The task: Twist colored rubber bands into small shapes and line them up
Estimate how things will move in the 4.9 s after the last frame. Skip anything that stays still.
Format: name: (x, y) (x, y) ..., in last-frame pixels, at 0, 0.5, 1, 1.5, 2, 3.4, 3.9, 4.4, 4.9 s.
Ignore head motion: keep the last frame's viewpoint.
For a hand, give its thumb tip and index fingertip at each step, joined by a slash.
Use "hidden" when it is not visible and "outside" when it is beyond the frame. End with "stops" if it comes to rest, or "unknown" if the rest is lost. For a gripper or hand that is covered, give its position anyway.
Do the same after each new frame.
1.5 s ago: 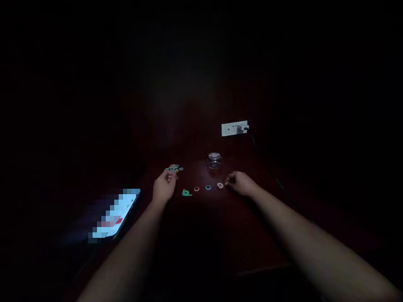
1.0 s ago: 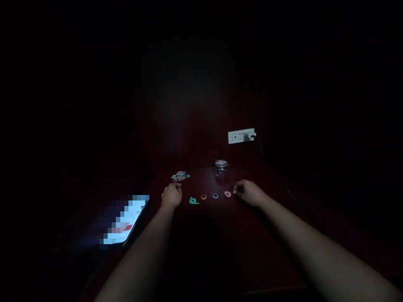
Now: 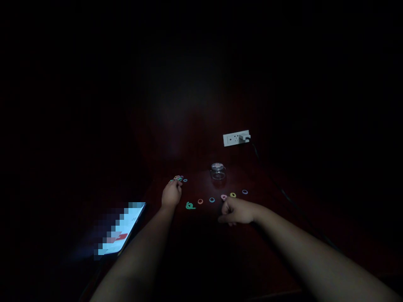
yellow rubber band: hidden (182, 188) (215, 201) (218, 196) (216, 201) (214, 197) stops
left hand: (180, 187)/(182, 185) (183, 189)/(183, 185) (212, 200)/(215, 200) (215, 197)/(218, 196) (215, 201)/(216, 199) (213, 201)/(213, 200) (213, 202)/(214, 202) (212, 201)/(213, 200) (213, 203)/(212, 199)
right hand: (219, 222)/(230, 226) (219, 220)/(230, 226) (217, 205)/(217, 204) (217, 198)/(220, 198) stops

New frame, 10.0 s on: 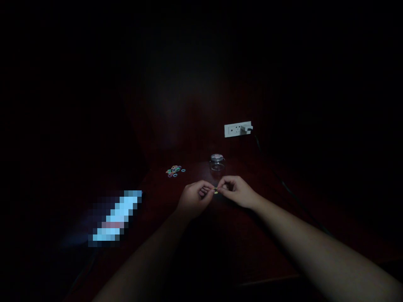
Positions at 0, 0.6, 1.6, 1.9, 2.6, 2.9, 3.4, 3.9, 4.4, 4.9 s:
right hand: (218, 191)/(219, 192) (221, 191)/(219, 192) (220, 195)/(220, 195) (221, 197)/(221, 195) (221, 200)/(222, 196) (218, 196)/(222, 196) stops

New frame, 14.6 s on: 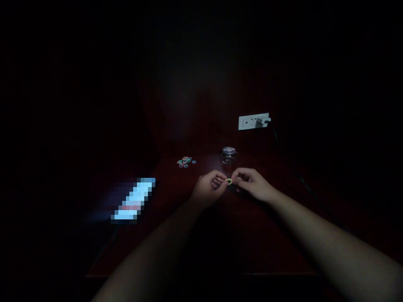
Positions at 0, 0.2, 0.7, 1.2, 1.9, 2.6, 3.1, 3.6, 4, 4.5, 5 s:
yellow rubber band: (229, 181) (229, 180) (230, 179) (229, 178) (229, 179) (229, 180) (229, 179) (229, 178) (229, 178) (246, 174) (244, 178)
left hand: (228, 183)/(227, 181) (228, 183)/(227, 178) (228, 182)/(229, 178) (226, 181)/(228, 176) (226, 182)/(226, 179) (226, 182)/(227, 180) (226, 181)/(227, 180) (227, 181)/(228, 181) (224, 180)/(227, 180) (215, 173)/(216, 173) (209, 169)/(210, 170)
right hand: (232, 182)/(233, 182) (233, 181)/(233, 182) (233, 181)/(233, 180) (232, 180)/(231, 178) (232, 181)/(231, 179) (232, 181)/(232, 180) (233, 181)/(231, 180) (233, 182)/(232, 182) (234, 177)/(231, 179) (250, 174)/(250, 175) (247, 179)/(246, 179)

